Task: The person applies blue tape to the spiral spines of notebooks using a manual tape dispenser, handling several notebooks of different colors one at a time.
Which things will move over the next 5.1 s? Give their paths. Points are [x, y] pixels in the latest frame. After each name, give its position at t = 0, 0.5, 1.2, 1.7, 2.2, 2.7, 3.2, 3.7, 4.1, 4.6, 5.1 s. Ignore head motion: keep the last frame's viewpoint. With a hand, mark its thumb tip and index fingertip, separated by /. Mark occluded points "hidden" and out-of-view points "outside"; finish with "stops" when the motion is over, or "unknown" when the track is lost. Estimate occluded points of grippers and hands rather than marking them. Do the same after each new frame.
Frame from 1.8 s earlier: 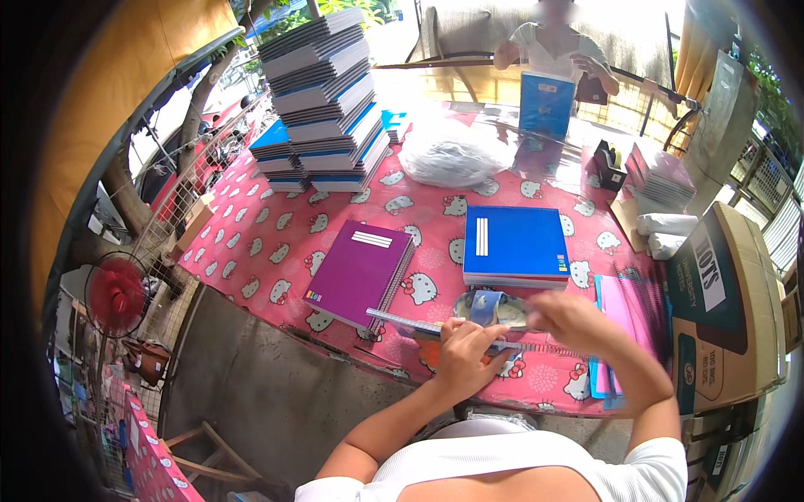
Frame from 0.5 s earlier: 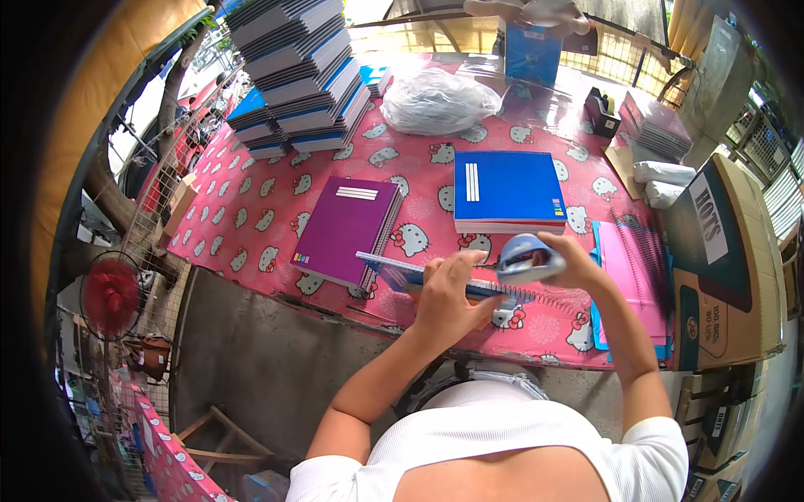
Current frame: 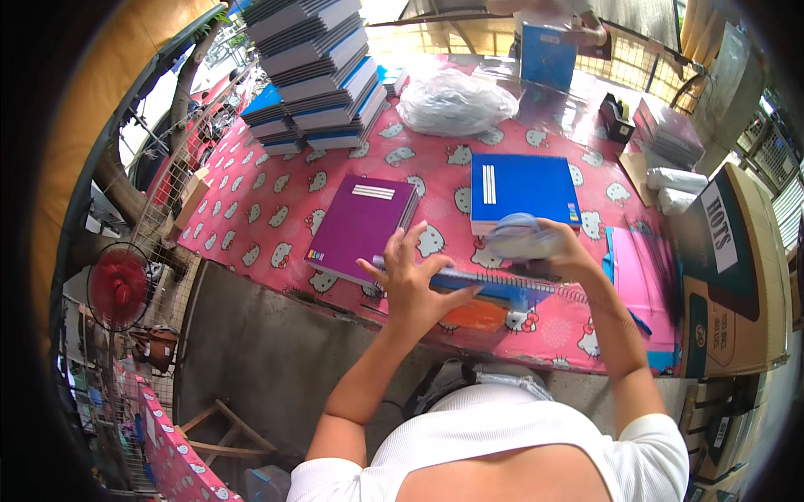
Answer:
light blue spiral notebook: [471, 284] [482, 282] [462, 282] [474, 278] [510, 267] [540, 269] [557, 280] [376, 189] [365, 225] [357, 224] [357, 224]
blue and white slipper: [523, 238] [507, 232] [431, 235] [498, 252] stops
blue-handled pliers: [638, 324] [638, 324] [638, 324] [638, 324] [643, 326] [603, 319] [572, 313] [626, 308] hidden hidden hidden
left hand: [475, 285]/[448, 270] [447, 273]/[421, 256] [395, 261]/[388, 240] [390, 244]/[392, 240] [454, 233]/[443, 226] [511, 255]/[493, 251] [527, 277]/[517, 274] [287, 195]/[291, 201] [300, 236]/[300, 240] [468, 282]/[456, 251] [473, 288]/[492, 268]
right hand: [524, 269]/[515, 231] [496, 265]/[485, 233] [458, 250]/[445, 228] [576, 317]/[595, 287] [621, 329]/[641, 318] [576, 326]/[592, 302] [554, 310]/[536, 315] [621, 308]/[631, 308] [592, 206]/[599, 216] [576, 206]/[589, 206] [585, 210]/[589, 211]

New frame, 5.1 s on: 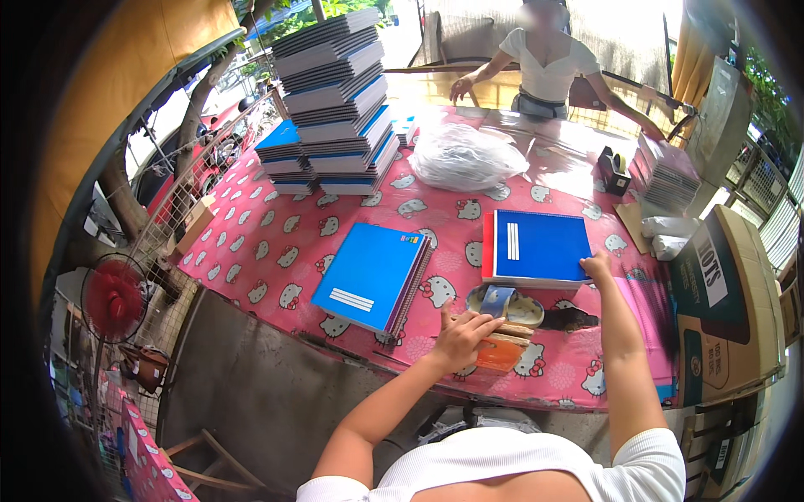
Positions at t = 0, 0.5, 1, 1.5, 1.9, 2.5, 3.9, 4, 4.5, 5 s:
dark blue spiral notebook: [541, 246] [542, 247] [544, 245] [546, 245] [541, 257] [526, 310] [528, 304] [524, 302] [527, 306] [539, 310]
left hand: [482, 338]/[500, 318] [484, 339]/[498, 318] [488, 341]/[501, 319] [490, 345]/[499, 313] [506, 253]/[506, 253] [451, 302]/[447, 283] [538, 336]/[543, 296] [541, 335]/[546, 308] [547, 330]/[546, 318] [557, 327]/[554, 319]
right hand: [581, 260]/[585, 261] [499, 280]/[488, 267] [499, 270]/[493, 269] [505, 266]/[494, 258] [509, 324]/[499, 299] [550, 344]/[559, 333] [608, 298]/[618, 289] [631, 288]/[640, 284] [641, 281]/[645, 266] [585, 339]/[587, 322]

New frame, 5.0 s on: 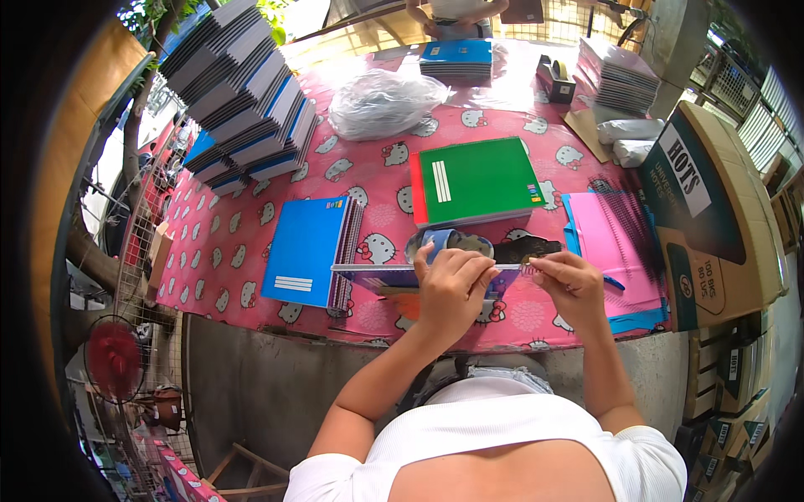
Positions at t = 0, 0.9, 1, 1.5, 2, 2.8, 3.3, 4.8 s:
left hand: [495, 272]/[491, 262] [497, 289]/[489, 280] [498, 294]/[486, 283] [503, 286]/[491, 277] [495, 283]/[492, 270] [512, 278]/[518, 257] [512, 278]/[515, 263] [507, 271]/[507, 259]
right hand: [536, 278]/[534, 259] [529, 283]/[525, 270] [526, 286]/[521, 275] [528, 282]/[522, 274] [518, 278]/[520, 266] [521, 277]/[526, 259] [526, 278]/[525, 265] [523, 270]/[526, 257]

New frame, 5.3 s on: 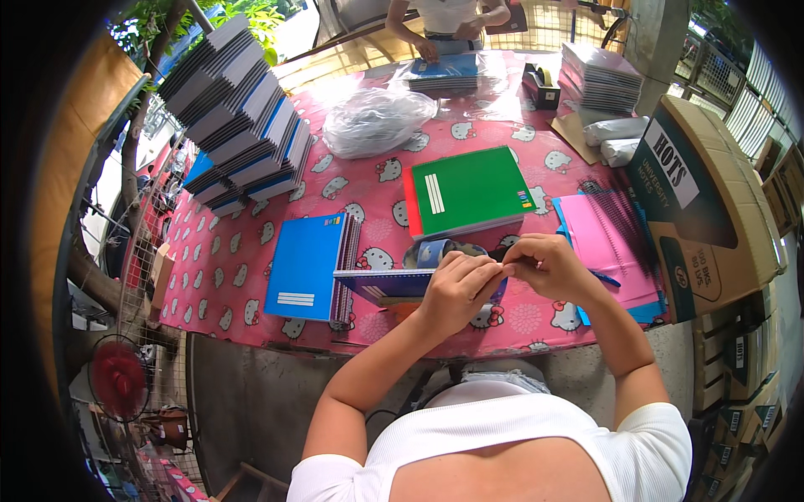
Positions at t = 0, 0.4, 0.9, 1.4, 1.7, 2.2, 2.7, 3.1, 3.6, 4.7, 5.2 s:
dark blue spiral notebook: [415, 285] [410, 284] [408, 294] [418, 291] [420, 285] [433, 284] [442, 286] [439, 285] [430, 284] stops
blue and white slipper: [443, 254] [443, 254] [443, 254] [451, 249] [505, 242] [512, 225] [455, 234] [427, 238] [380, 251] [503, 264] [503, 264]
thin spiral binding coil: [528, 265] [528, 269] [538, 280] [530, 289] [526, 274] [489, 270] [483, 265] [458, 269] [437, 274] [434, 260] [430, 255]
left hand: [502, 276]/[499, 266] [476, 283]/[470, 270] [475, 295]/[470, 282] [473, 296]/[458, 278] [476, 289]/[461, 278] [446, 285]/[428, 271] [418, 280]/[395, 269] [395, 281]/[369, 268] [363, 279]/[341, 261] [361, 265]/[358, 254] [365, 266]/[361, 250]
right hand: [507, 269]/[508, 261] [502, 272]/[505, 260] [502, 287]/[504, 280] [480, 262]/[478, 236] [525, 259]/[513, 233] [504, 262]/[485, 232] [469, 247]/[450, 224] [447, 257]/[421, 232] [420, 257]/[397, 234] [572, 295]/[593, 267] [592, 286]/[607, 269]

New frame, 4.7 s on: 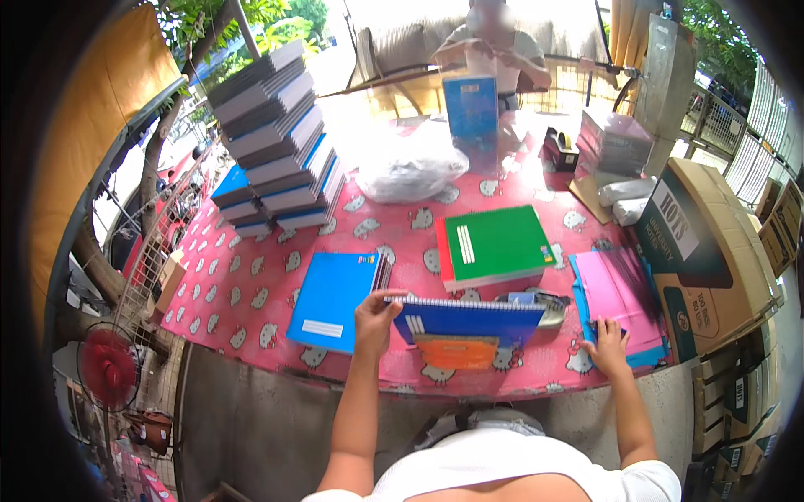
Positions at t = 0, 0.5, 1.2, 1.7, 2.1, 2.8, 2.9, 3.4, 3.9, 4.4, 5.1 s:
dark blue spiral notebook: [467, 321] [468, 319] [494, 305] [286, 291] [342, 308] [337, 298] stops
green notebook: [498, 243] [498, 243] [498, 243] [498, 243] [501, 245] [475, 266] [464, 275] [461, 334] [461, 319] stops
blue-handled pliers: [608, 331] [603, 329] [455, 345] [572, 344] stops
thin spiral binding coil: [467, 302] [468, 296] [495, 287] [291, 293] [381, 307] [378, 304] stops
left hand: [400, 301]/[397, 290] [406, 302]/[403, 286] [450, 308]/[440, 301] [205, 214]/[217, 232] [375, 263]/[376, 248] [423, 267]/[416, 255] [417, 283]/[409, 274] [424, 343]/[386, 316] [513, 334]/[515, 291] [512, 334]/[517, 292] [515, 337]/[519, 299]
right hand: [584, 343]/[603, 318] [602, 335]/[615, 319] [473, 330]/[468, 335] [578, 329]/[587, 319] [549, 245]/[558, 247] [532, 285]/[536, 267] [525, 300]/[526, 278] [515, 354]/[521, 329] [559, 325]/[575, 291] [654, 493]/outside unknown

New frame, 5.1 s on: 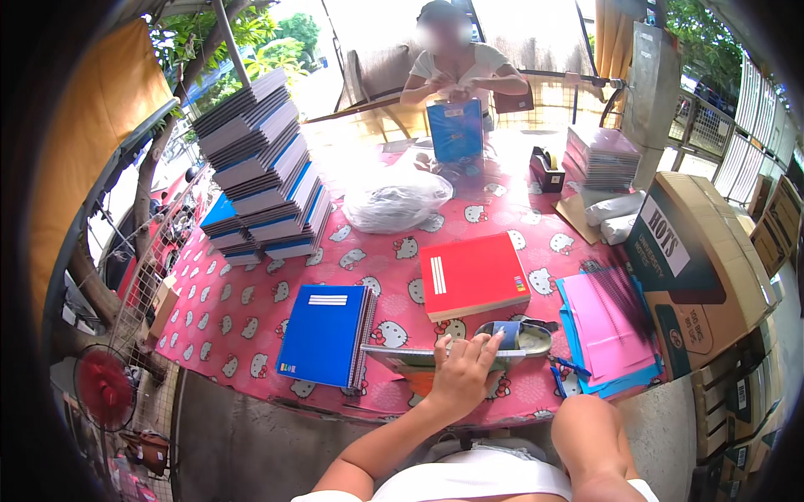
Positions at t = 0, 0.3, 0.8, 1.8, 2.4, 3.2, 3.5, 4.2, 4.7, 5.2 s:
thin spiral binding coil: hidden hidden hidden hidden [593, 291] [558, 345] [552, 347] [565, 347] [564, 353] [560, 353]
left hand: [496, 370]/[499, 333] [497, 372]/[500, 334] [497, 369]/[497, 333] [499, 356]/[497, 346] [501, 352]/[496, 338] [503, 354]/[494, 348] [505, 361]/[500, 346] [502, 364]/[505, 349] [500, 362]/[500, 345] [489, 371]/[486, 352]

